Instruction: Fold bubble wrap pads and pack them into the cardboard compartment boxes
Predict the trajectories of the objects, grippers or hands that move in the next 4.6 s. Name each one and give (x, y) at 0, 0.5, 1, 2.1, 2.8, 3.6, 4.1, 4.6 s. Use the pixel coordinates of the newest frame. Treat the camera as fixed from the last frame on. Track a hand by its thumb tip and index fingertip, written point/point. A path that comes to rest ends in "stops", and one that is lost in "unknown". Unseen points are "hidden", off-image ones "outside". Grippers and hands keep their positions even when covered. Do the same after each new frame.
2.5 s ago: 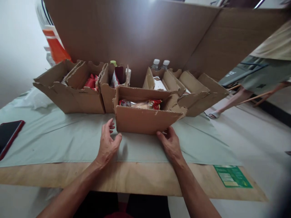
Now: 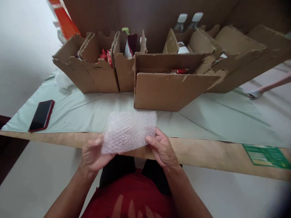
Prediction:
bubble wrap sheet: (130, 132) (151, 126) (151, 128) (153, 134) (132, 132) (128, 122) (123, 119) (124, 123)
left hand: (105, 136)/(118, 127) (126, 127)/(124, 112) (136, 129)/(139, 125) (126, 130)/(125, 128) (118, 114)/(121, 101) (124, 138)/(121, 123) (122, 133)/(119, 121) (119, 140)/(124, 136)
right hand: (144, 136)/(142, 128) (168, 134)/(178, 123) (148, 134)/(141, 127) (172, 132)/(172, 128) (142, 154)/(135, 146) (144, 153)/(142, 133) (135, 138)/(129, 136) (133, 134)/(128, 134)

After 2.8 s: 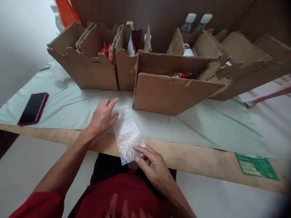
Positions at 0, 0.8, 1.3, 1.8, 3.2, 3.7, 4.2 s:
bubble wrap sheet: (127, 134) (124, 125) (121, 121) (121, 124) (147, 148) (230, 70) (189, 92)
left hand: (114, 114)/(119, 101) (119, 139)/(117, 124) (117, 134)/(115, 121) (113, 141)/(119, 137) (139, 149)/(145, 123) (149, 96)/(158, 96) (151, 95)/(164, 83)
right hand: (136, 158)/(130, 148) (139, 156)/(138, 135) (130, 140)/(124, 137) (128, 135)/(124, 136) (154, 147)/(148, 146) (251, 61)/(235, 65) (191, 81)/(192, 80)

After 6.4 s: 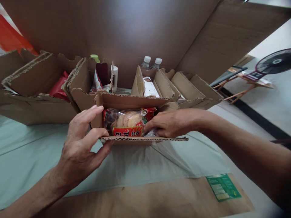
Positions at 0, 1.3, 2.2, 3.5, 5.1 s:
cardboard box with rice cracker packet: (136, 121) (144, 168) (135, 148) (123, 91) (123, 91)
cardboard box with red and white pouch: (90, 88) (90, 88) (90, 88) (90, 88) (92, 121)
bubble wrap sheet: (152, 133) (165, 163) hidden hidden hidden
left hand: (110, 139)/(114, 135) (93, 203)/(79, 155) (114, 185)/(104, 156) (108, 143)/(104, 126) (46, 168)/(30, 152)
right hand: (159, 127)/(147, 124) (160, 188)/(166, 166) unknown

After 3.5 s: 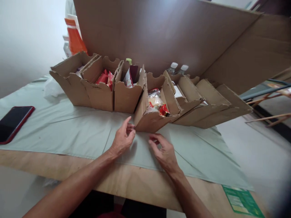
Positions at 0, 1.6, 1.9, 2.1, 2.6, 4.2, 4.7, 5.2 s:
cardboard box with red and white pouch: (129, 90) (127, 108) (142, 131) (156, 152) (159, 121) (159, 116) stops
bubble wrap sheet: hidden hidden hidden hidden hidden (27, 77) (47, 81) (43, 123)
left hand: (133, 130)/(130, 117) (97, 132)/(88, 120) (95, 151)/(83, 133) (108, 160)/(99, 136) (131, 139)/(129, 122) (76, 140)/(86, 128) (46, 87)/(48, 83) (51, 126)/(54, 117)
right hand: (150, 139)/(147, 135) (135, 131)/(129, 130) unknown

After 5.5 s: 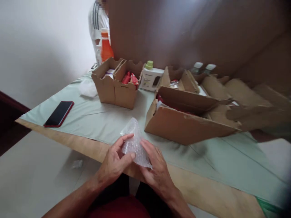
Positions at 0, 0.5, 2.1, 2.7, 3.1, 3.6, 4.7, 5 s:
bubble wrap sheet: (135, 143) (158, 161) (152, 158) (154, 166) (156, 165) (154, 165) (157, 164) (157, 165)
left hand: (134, 151)/(134, 135) (138, 150)/(141, 134) (134, 147)/(136, 138) (139, 143)/(138, 133) (133, 141)/(135, 130) (141, 161)/(146, 147) (136, 152)/(137, 142) (139, 150)/(137, 148)
right hand: (142, 161)/(140, 143) (175, 160)/(162, 149) (179, 158)/(175, 159) (179, 151)/(176, 148) (191, 155)/(188, 148) (183, 180)/(183, 164) (178, 169)/(182, 157) (175, 163)/(175, 162)

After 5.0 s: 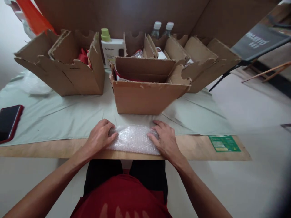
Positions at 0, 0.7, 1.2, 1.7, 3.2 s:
bubble wrap sheet: (133, 139) (103, 132) (106, 132) (104, 129) (105, 137)
left hand: (115, 132)/(113, 130) (97, 113)/(98, 103) (101, 154)/(107, 147) (100, 147)/(101, 137) (96, 137)/(94, 126)
right hand: (149, 131)/(150, 130) (115, 141)/(112, 123) (115, 140)/(112, 138) (115, 141)/(109, 130) (110, 136)/(112, 134)

